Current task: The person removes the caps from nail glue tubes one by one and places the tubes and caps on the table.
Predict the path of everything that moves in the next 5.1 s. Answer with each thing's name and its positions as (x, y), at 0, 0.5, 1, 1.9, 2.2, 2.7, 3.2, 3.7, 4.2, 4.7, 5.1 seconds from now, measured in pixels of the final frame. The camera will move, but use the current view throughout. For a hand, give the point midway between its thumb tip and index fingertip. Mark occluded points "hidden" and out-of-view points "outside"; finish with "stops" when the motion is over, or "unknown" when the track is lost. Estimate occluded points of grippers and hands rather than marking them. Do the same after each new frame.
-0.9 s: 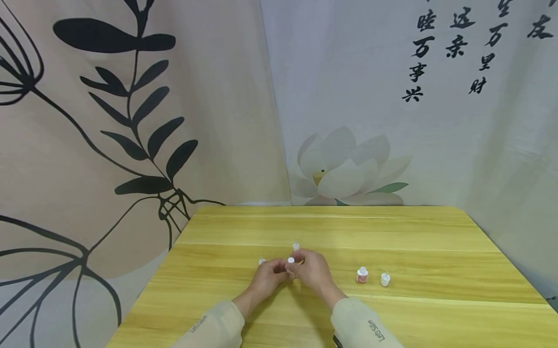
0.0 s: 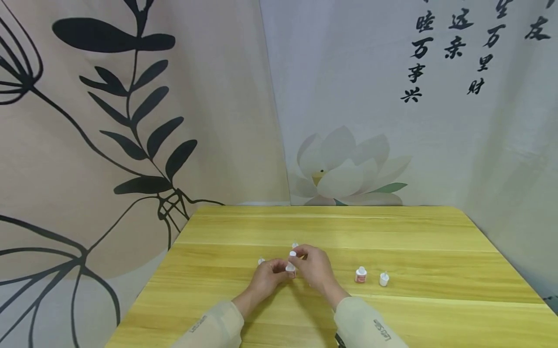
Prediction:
white glue cap with brush: (293, 256) (294, 253) (295, 253) (298, 251) (299, 250) (304, 245) (307, 245) (310, 246) (311, 246) stops
right hand: (285, 256) (287, 253) (288, 253) (291, 252) (291, 252) (296, 246) (301, 244) (305, 247) stops

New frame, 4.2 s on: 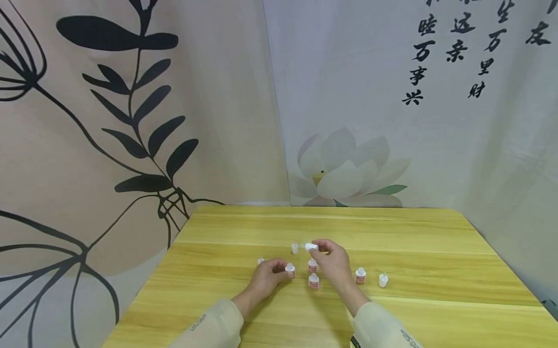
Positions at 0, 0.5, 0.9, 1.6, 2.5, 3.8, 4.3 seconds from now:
white glue cap with brush: (311, 246) (313, 247) (314, 248) (316, 249) (319, 249) (323, 249) (326, 255)
right hand: (306, 246) (307, 247) (308, 248) (309, 250) (311, 250) (314, 252) (318, 259)

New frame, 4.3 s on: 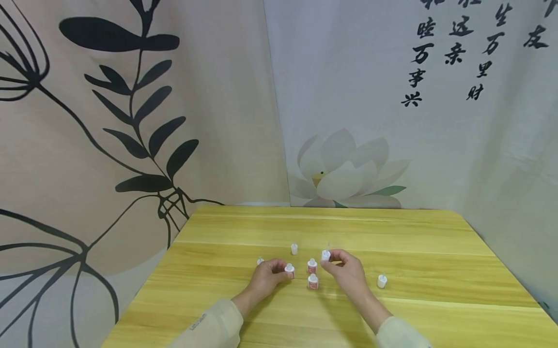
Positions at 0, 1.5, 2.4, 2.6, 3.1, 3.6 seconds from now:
white glue cap with brush: (325, 255) (329, 284) (326, 293) stops
right hand: (317, 259) (321, 289) (320, 298) stops

